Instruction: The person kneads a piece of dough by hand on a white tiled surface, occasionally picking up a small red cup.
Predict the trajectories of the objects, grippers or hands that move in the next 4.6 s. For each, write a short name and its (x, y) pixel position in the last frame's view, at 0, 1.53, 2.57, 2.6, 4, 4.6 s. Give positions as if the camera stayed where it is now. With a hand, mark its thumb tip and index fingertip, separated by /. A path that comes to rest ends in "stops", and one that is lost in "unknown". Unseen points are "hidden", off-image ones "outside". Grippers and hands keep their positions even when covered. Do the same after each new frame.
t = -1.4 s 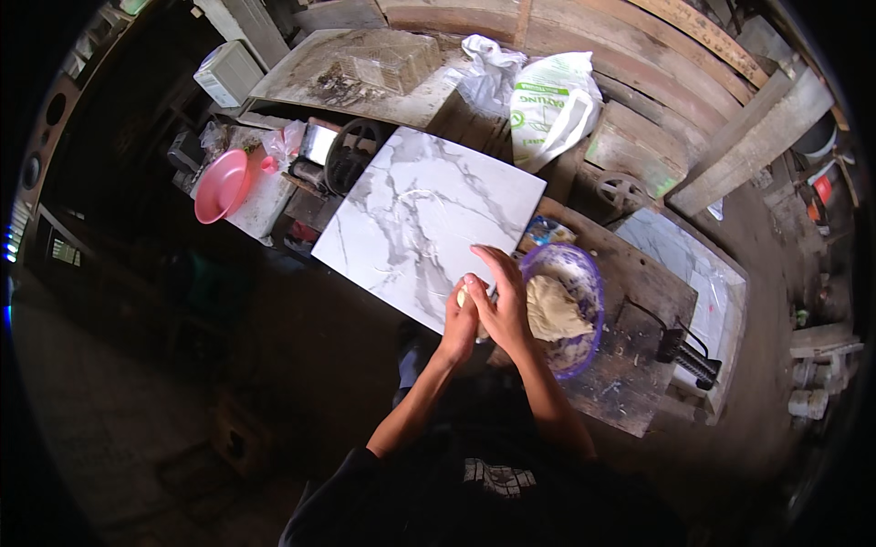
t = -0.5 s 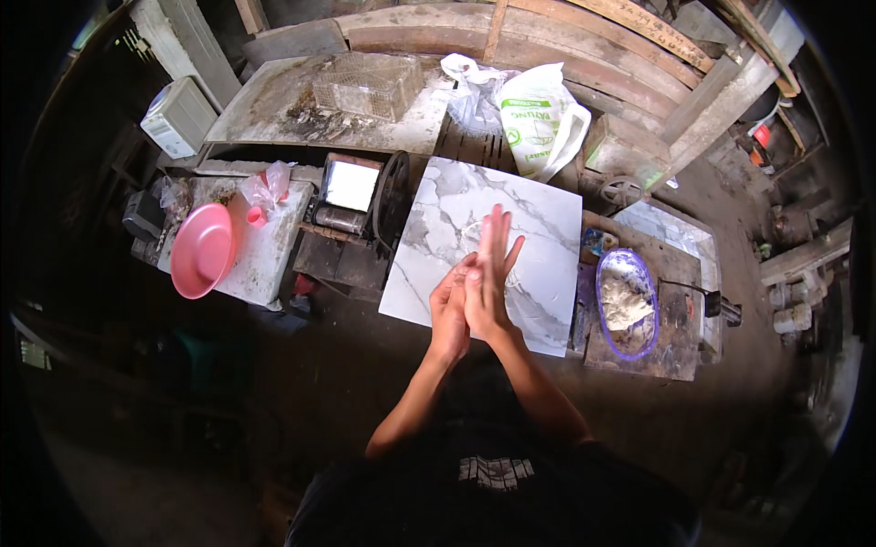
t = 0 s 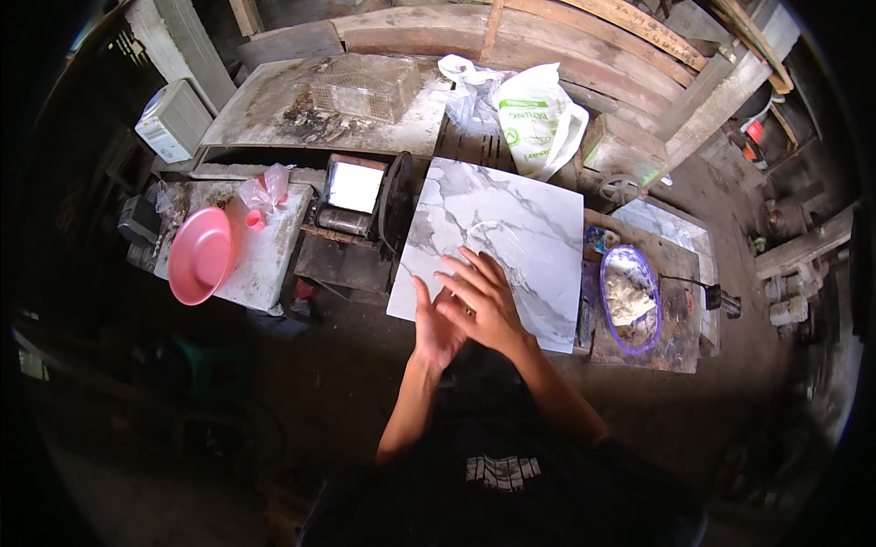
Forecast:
small piece of dough: hidden hidden (472, 313) (469, 315) (462, 273) (470, 263)
left hand: (410, 279)/(466, 268) (439, 290)/(429, 253) (445, 288)/(470, 291) (444, 290)/(466, 290) (425, 309)/(425, 303) (438, 296)/(439, 291)
right hand: (449, 308)/(446, 279) (485, 275)/(459, 293) (463, 326)/(467, 306) (463, 326)/(467, 308) (463, 287)/(468, 275) (473, 271)/(476, 259)

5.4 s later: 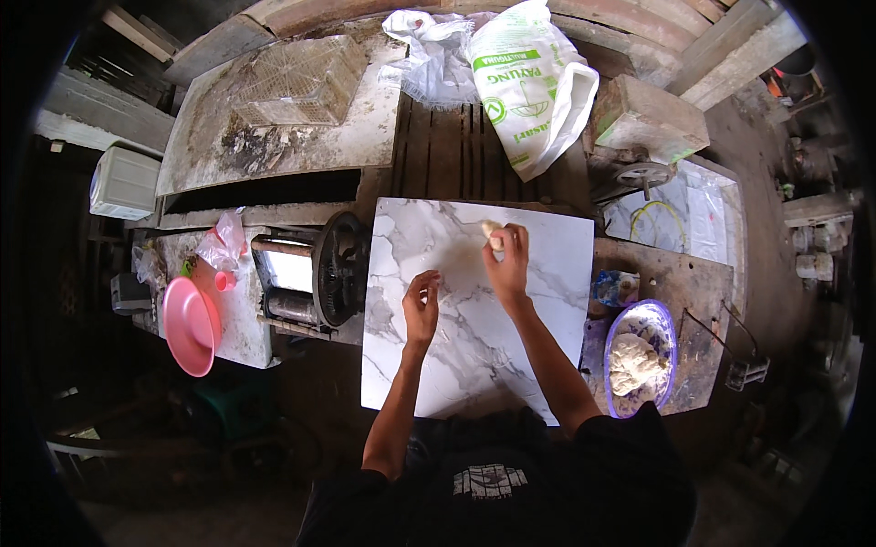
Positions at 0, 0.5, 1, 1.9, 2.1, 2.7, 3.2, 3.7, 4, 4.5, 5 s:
small piece of dough: (491, 234) (468, 305) (470, 299) (472, 288) (464, 281) (454, 278) (456, 274) (450, 278) (446, 269) (453, 272) (449, 259)
left hand: (432, 284)/(436, 275) (456, 298)/(458, 285) (437, 305)/(439, 292) (473, 296)/(475, 281) (457, 284)/(454, 270) (452, 316)/(454, 290) (442, 292)/(440, 270) (456, 306)/(446, 277) (450, 303)/(441, 271) (453, 306)/(447, 282) (448, 274)/(443, 253)
right hand: (491, 252)/(496, 236) (474, 323)/(478, 315) (448, 289)/(460, 258) (496, 252)/(502, 234) (492, 250)/(495, 233) (461, 309)/(457, 286) (472, 279)/(467, 261) (459, 306)/(452, 280) (454, 301)/(451, 268) (461, 305)/(451, 281) (459, 269)/(451, 247)

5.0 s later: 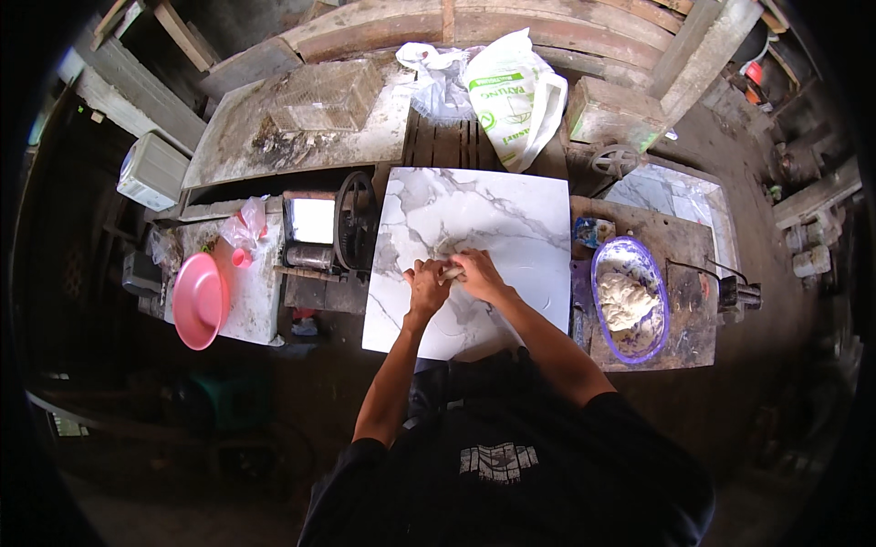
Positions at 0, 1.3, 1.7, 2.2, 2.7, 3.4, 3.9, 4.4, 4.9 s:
small piece of dough: (450, 272) hidden hidden hidden hidden hidden (485, 282) stops
left hand: (449, 286)/(444, 266) (461, 311)/(459, 295) (450, 295)/(449, 281) (459, 318)/(457, 305) (451, 301)/(450, 288) (457, 304)/(457, 285) (467, 316)/(477, 293) (474, 311)/(484, 283) (470, 319)/(479, 290)
right hand: (459, 281)/(452, 260) (460, 294)/(473, 260) (468, 283)/(472, 251) unknown

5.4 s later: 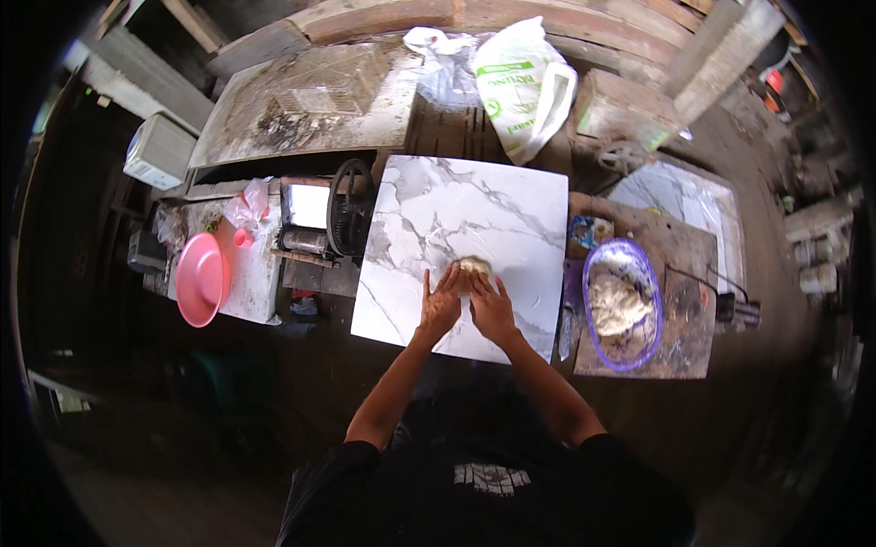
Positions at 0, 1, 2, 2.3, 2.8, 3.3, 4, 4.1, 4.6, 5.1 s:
small red plastic cup: (244, 238) (244, 238) (295, 260) (289, 256) (239, 279) (325, 319) (477, 275) (483, 257) (469, 268) (472, 276)
left hand: (454, 301)/(461, 275) (359, 332)/(355, 329) (332, 309)/(327, 301) (324, 305)/(322, 298) (323, 294)/(298, 266) (373, 291)/(379, 282) (444, 299)/(446, 281) (447, 292)/(451, 277) (465, 295)/(467, 284) (460, 287)/(463, 277)
right hand: (471, 307)/(468, 285) (383, 318)/(380, 310) (363, 291)/(362, 266) (356, 281)/(355, 265) (329, 281)/(322, 258) (403, 296)/(409, 279) (481, 284)/(499, 254) (491, 272)/(501, 239) (480, 271)/(485, 273) (484, 290)/(485, 284)

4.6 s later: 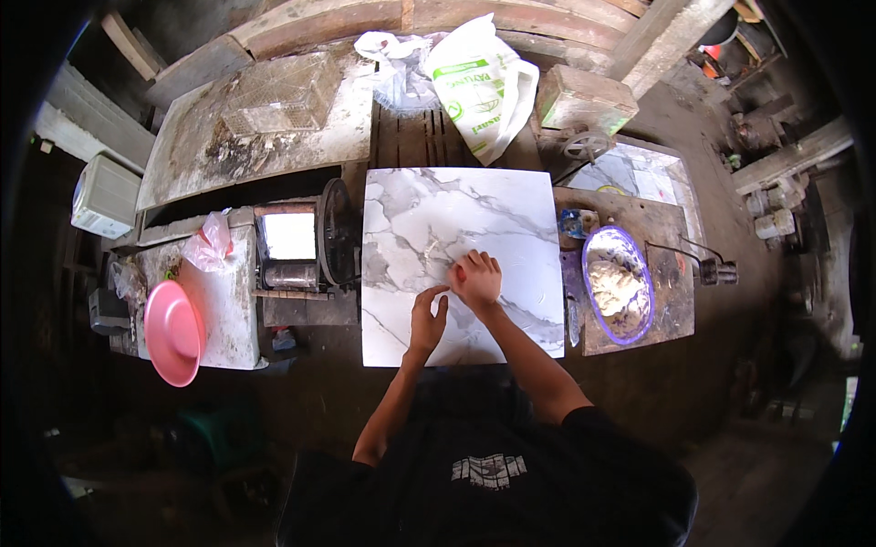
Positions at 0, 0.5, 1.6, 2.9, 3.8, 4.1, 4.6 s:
small piece of dough: (471, 283) (471, 283) (459, 278) (458, 267) (464, 271) (459, 259) (452, 284)
small red plastic cup: (461, 275) (468, 283) (472, 266) (475, 269) (483, 244) (467, 278) (471, 288)
left hand: (444, 300)/(444, 288) (438, 293)/(438, 282) (449, 296)/(448, 286) (447, 288)/(450, 281) (456, 292)/(456, 282) (436, 285)/(437, 274) (447, 312)/(449, 300)
right hand: (455, 274)/(460, 275) (463, 293)/(463, 286) (475, 248)/(481, 256) (482, 255)/(485, 267) (473, 225)/(482, 234) (453, 268)/(473, 270) (465, 269)/(473, 272)

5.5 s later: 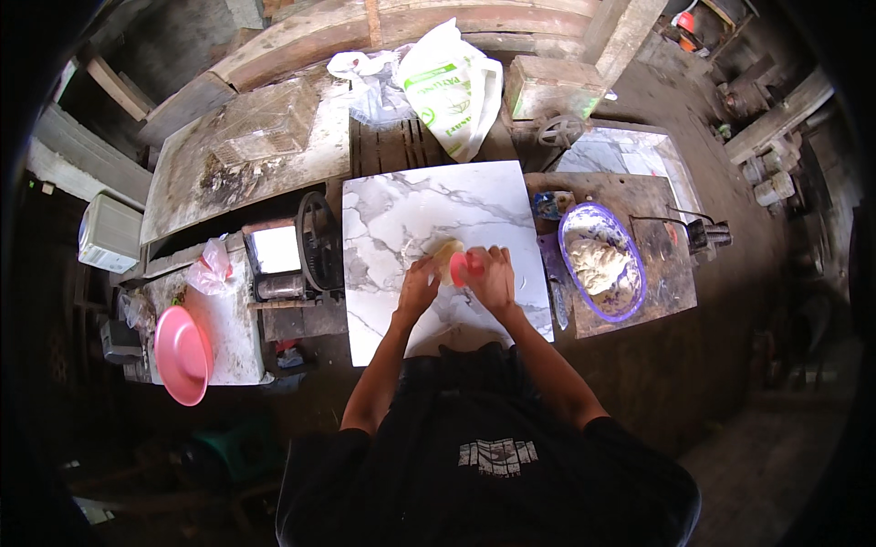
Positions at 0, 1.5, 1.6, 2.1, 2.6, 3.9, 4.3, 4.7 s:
small piece of dough: (446, 257) (459, 267) (460, 269) (466, 311) (454, 266) hidden (461, 273) (463, 290)
small red plastic cup: (464, 268) (458, 283) (460, 287) (467, 294) (452, 280) (454, 284) (455, 298) (463, 267)
left hand: (438, 278)/(439, 263) (443, 297)/(447, 282) (446, 299)/(449, 283) (462, 322)/(456, 306) (444, 301)/(444, 281) (443, 306)/(439, 283) (443, 309)/(445, 287) (445, 310)/(444, 290)
right hand: (464, 273)/(472, 261) (454, 293)/(459, 281) (458, 289)/(462, 281) (456, 259)/(462, 266) (456, 282)/(453, 272) (449, 272)/(450, 268) (452, 319)/(459, 287) (454, 227)/(457, 211)

